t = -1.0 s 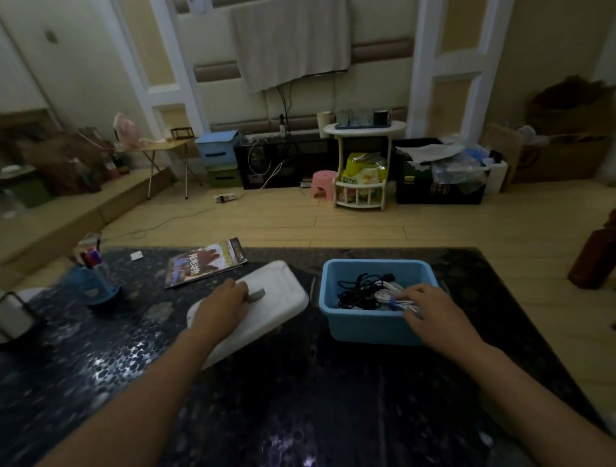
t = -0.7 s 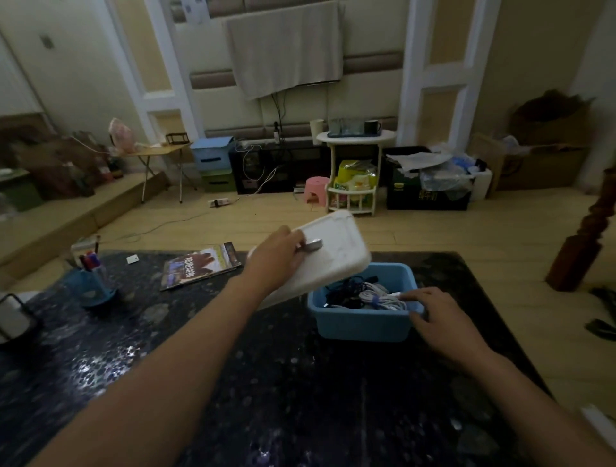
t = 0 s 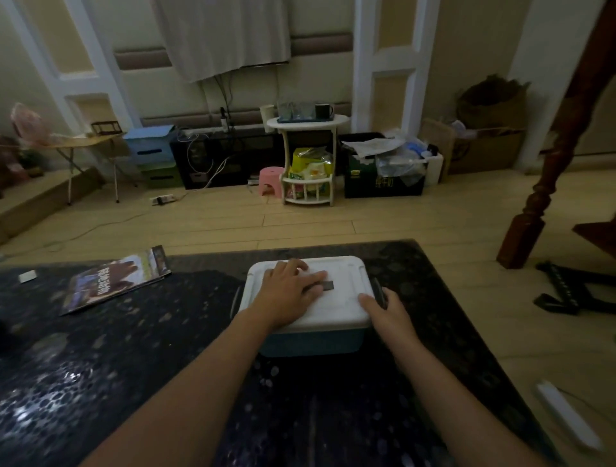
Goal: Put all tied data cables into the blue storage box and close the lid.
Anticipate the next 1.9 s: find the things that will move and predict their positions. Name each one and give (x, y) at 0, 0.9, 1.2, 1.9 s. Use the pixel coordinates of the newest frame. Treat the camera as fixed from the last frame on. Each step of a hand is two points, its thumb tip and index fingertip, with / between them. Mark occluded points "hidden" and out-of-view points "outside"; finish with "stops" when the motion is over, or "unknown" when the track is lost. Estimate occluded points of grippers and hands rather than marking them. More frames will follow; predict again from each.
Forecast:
left hand: (318, 284)/(325, 270) (318, 284)/(323, 271) (272, 279)/(257, 256) (269, 293)/(241, 279)
right hand: (360, 293)/(383, 284) (360, 289)/(365, 271) (308, 288)/(310, 259) (293, 297)/(296, 271)

